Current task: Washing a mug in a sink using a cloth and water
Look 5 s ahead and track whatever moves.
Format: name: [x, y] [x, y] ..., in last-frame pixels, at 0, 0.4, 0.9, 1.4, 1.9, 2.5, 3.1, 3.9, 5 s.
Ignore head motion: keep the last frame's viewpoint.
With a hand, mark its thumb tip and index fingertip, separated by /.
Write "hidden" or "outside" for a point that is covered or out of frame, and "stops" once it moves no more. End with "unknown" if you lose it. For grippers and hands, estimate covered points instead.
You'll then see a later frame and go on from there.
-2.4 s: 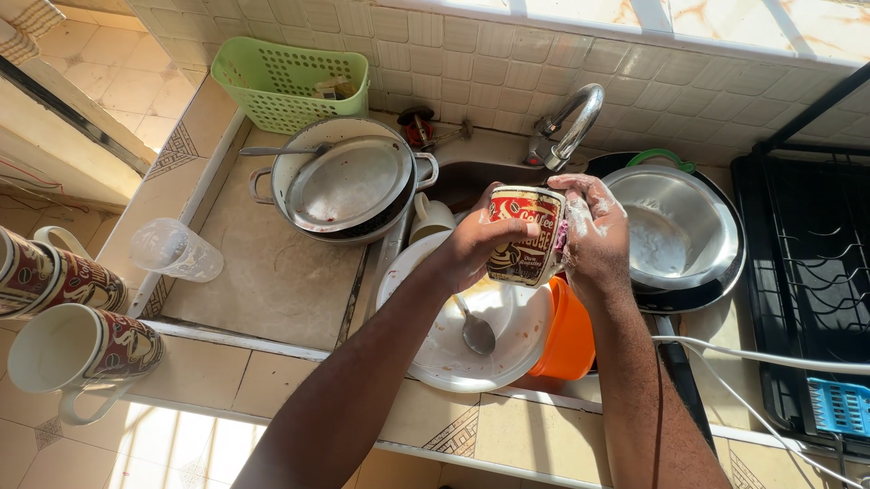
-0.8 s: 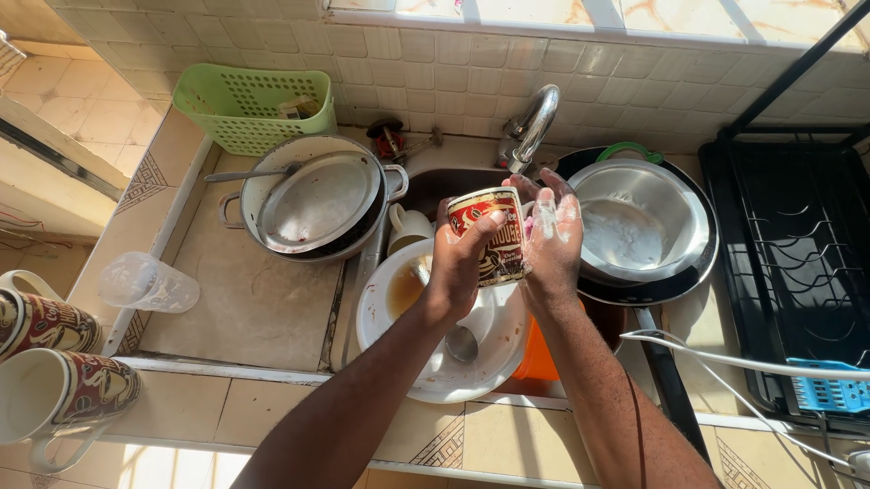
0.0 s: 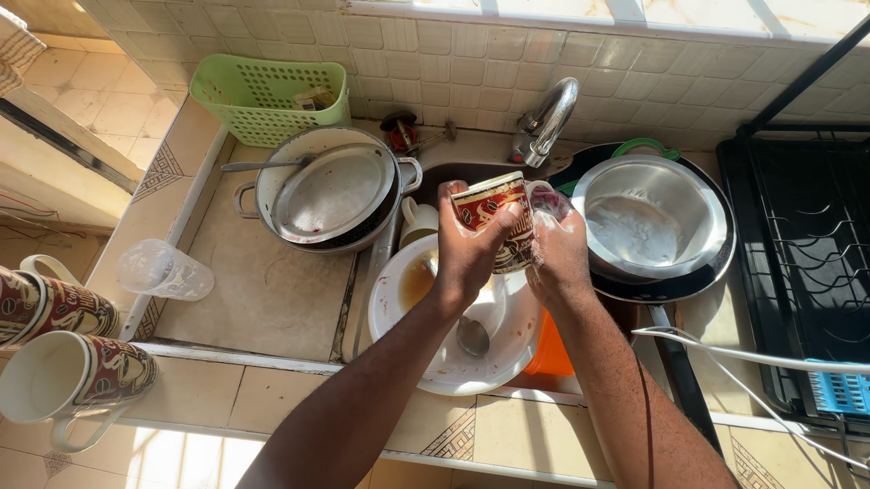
red and cream patterned coffee mug: [496, 224] [491, 222] [493, 222] [506, 229] [526, 226] [500, 228] [493, 224] [462, 206] [479, 212]
pink soapy dishcloth: [546, 206] [538, 197] [547, 193] [561, 195] [563, 203] [557, 194] [546, 204] [530, 204] [541, 195]
left hand: [529, 206]/[485, 192] [516, 198]/[476, 191] [510, 193]/[482, 186] [546, 212]/[502, 191] [553, 257]/[508, 204] [520, 197]/[488, 191] [507, 195]/[480, 189] [454, 176]/[438, 183] [472, 180]/[470, 176]
right hand: [523, 197]/[517, 190] [544, 193]/[536, 179] [540, 188]/[533, 175] [541, 180]/[539, 183] [550, 206]/[546, 207] [526, 199]/[522, 183] [525, 226]/[521, 189] [529, 192]/[535, 195] [517, 193]/[538, 196]

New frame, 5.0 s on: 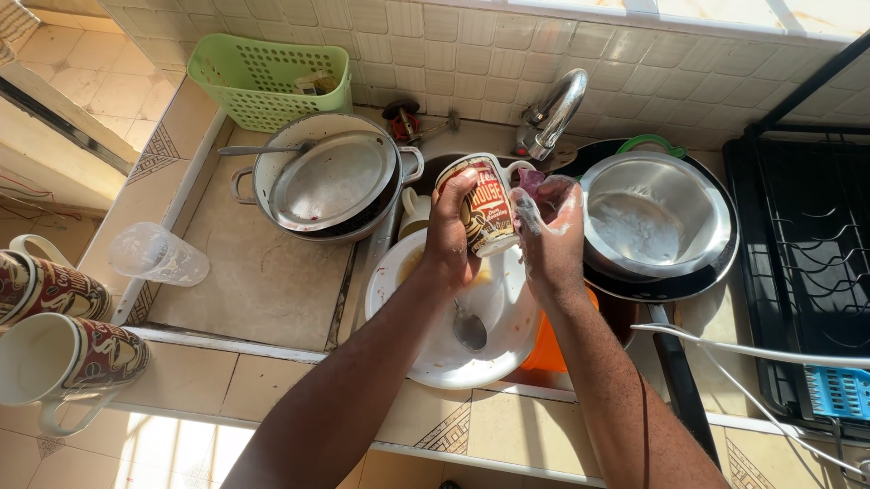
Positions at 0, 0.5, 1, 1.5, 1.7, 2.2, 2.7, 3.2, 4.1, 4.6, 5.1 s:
red and cream patterned coffee mug: [481, 205] [496, 212] [494, 225] [503, 224] [493, 215] [470, 198] [507, 218] [516, 220] [539, 246] [505, 221] [492, 217]
pink soapy dishcloth: [545, 190] [548, 192] [538, 236] [545, 219] [536, 196] [502, 204] [526, 238] [532, 252] [596, 238] [568, 229] [509, 193]
left hand: [475, 173]/[473, 168] [517, 196]/[486, 179] [512, 215]/[498, 189] [524, 199]/[500, 186] [506, 187]/[478, 180] [491, 187]/[456, 173] [523, 228]/[503, 186] [529, 230]/[506, 191] [544, 239]/[537, 205] [497, 191]/[520, 195] [488, 182]/[515, 178]
right hand: [521, 187]/[542, 191] [545, 189]/[537, 169] [533, 177]/[522, 215] [557, 182]/[537, 175] [540, 196]/[542, 175] [496, 214]/[504, 170] [545, 196]/[528, 206] [575, 188]/[555, 194] [666, 173]/[645, 196] [617, 167]/[612, 176] [498, 204]/[515, 208]

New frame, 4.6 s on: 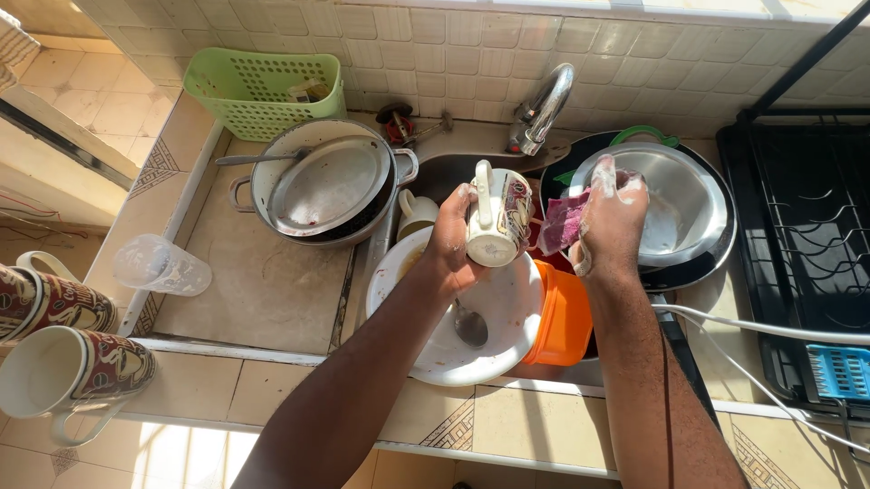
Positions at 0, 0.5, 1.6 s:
pink soapy dishcloth: [561, 223] [499, 189] [511, 228]
left hand: [488, 188]/[511, 191] [478, 180]/[505, 175] [502, 186]/[485, 172]
right hand: [605, 158]/[602, 168] [489, 200]/[506, 204] [525, 190]/[521, 160]

